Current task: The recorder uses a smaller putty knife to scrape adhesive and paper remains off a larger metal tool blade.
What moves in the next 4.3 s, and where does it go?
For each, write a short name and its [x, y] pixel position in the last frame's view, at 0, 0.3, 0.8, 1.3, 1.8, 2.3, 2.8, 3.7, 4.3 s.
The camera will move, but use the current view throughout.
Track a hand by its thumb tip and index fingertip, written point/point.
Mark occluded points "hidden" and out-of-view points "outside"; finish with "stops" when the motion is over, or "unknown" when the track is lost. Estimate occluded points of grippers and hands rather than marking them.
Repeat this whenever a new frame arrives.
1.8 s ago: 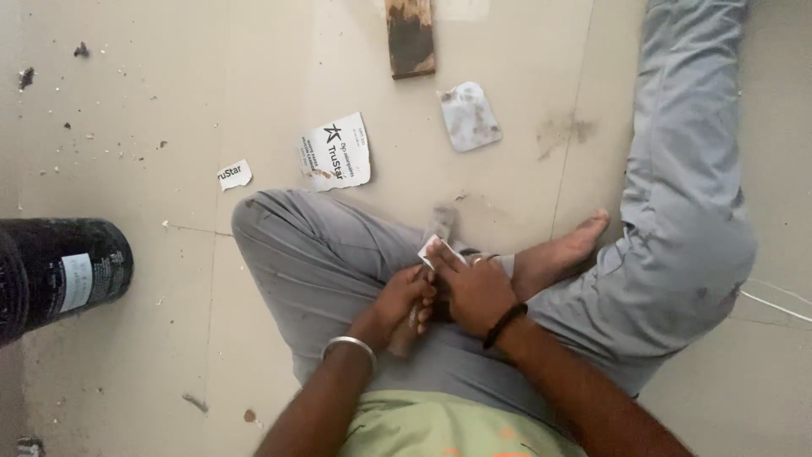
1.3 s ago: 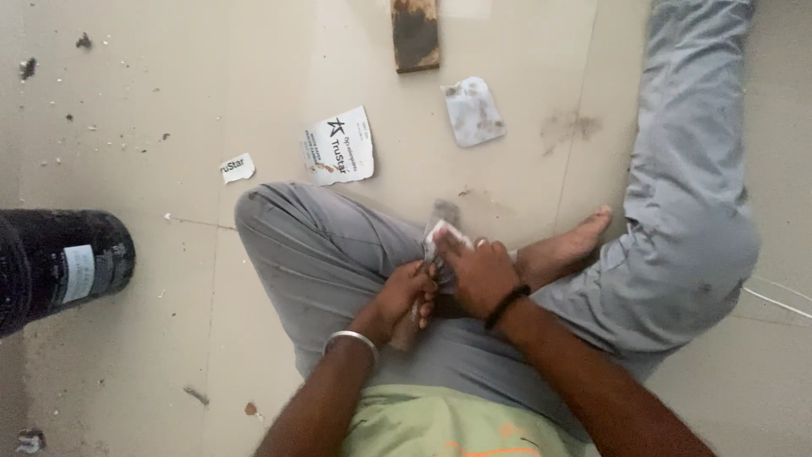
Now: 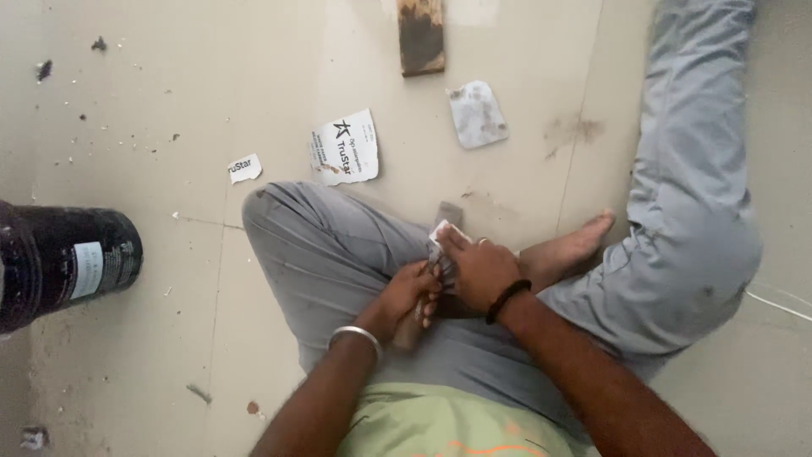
metal scraper with wooden handle: [430, 275] [427, 280] [430, 278] [429, 276] [429, 278] [440, 275] [449, 264] stops
white printed sandpaper strip: [447, 236] [440, 256] [435, 246] [440, 236] [448, 226] [500, 242] [461, 236] [462, 223] [460, 218]
left hand: [438, 289]/[435, 285] [439, 286]/[436, 285] [441, 287]/[437, 285] [440, 287]/[437, 284] [439, 282]/[440, 280] [447, 289]/[447, 272] [457, 274]/[451, 250] [455, 277]/[446, 248] [452, 277]/[444, 248]
right hand: [453, 290]/[438, 241] [459, 295]/[432, 255] [450, 288]/[430, 247] [444, 288]/[434, 237] [461, 258]/[445, 224] [502, 238]/[492, 217] [473, 270]/[457, 239] [475, 266]/[458, 225] [477, 254]/[460, 218]

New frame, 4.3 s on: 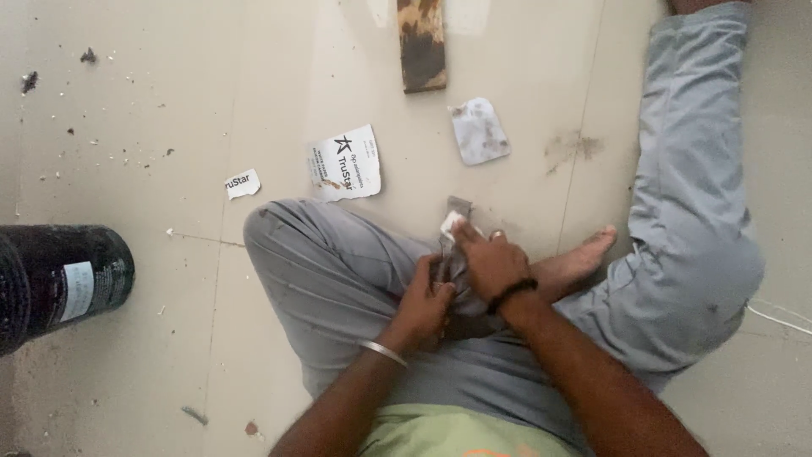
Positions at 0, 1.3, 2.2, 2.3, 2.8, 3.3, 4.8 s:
white printed sandpaper strip: [454, 227] [452, 237] [451, 214] [440, 238] [453, 213] [447, 239] [448, 230]

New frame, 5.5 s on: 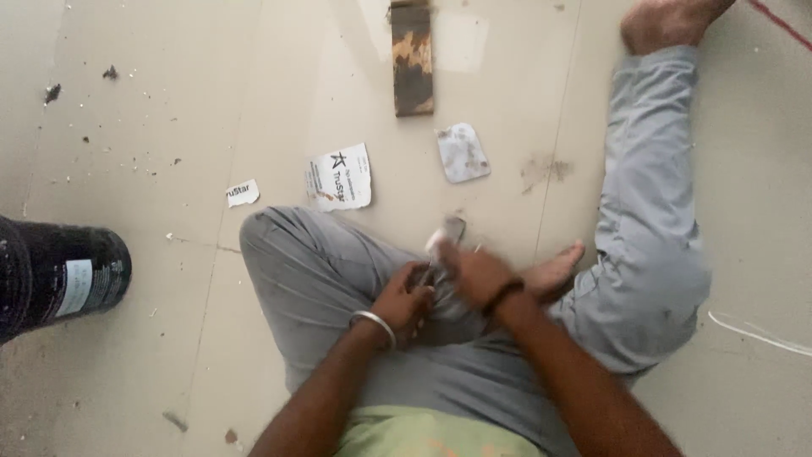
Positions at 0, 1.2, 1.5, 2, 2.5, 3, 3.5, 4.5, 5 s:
metal scraper with wooden handle: [429, 279] [424, 328] [428, 315] [441, 326] [453, 369] [441, 358] [446, 368] hidden hidden
white printed sandpaper strip: [438, 244] [416, 315] [417, 304] [527, 205] [497, 309] [465, 325] [474, 317] [449, 308] [463, 293]
left hand: [431, 291]/[432, 271] [425, 363]/[434, 358] [420, 354]/[432, 355] [429, 379]/[444, 373] [452, 396]/[459, 417] [450, 371]/[467, 390] [454, 388]/[447, 407] unknown
right hand: [463, 267]/[445, 240] [470, 321]/[451, 287] [456, 331]/[426, 303] [538, 263]/[522, 209] [490, 333]/[506, 279] [465, 322]/[465, 321] [470, 310]/[476, 334] [470, 285]/[473, 305] [469, 286]/[470, 310]

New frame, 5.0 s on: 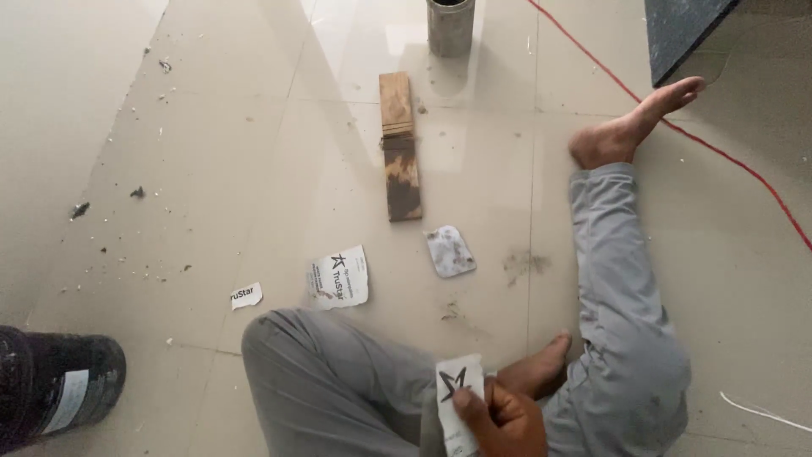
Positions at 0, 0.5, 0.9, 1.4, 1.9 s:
white printed sandpaper strip: [459, 406] [470, 453] [473, 452] outside outside
right hand: [464, 399]/[468, 425] [460, 432]/outside [462, 415]/[466, 444] [439, 433]/[454, 455] [453, 437]/[465, 456]

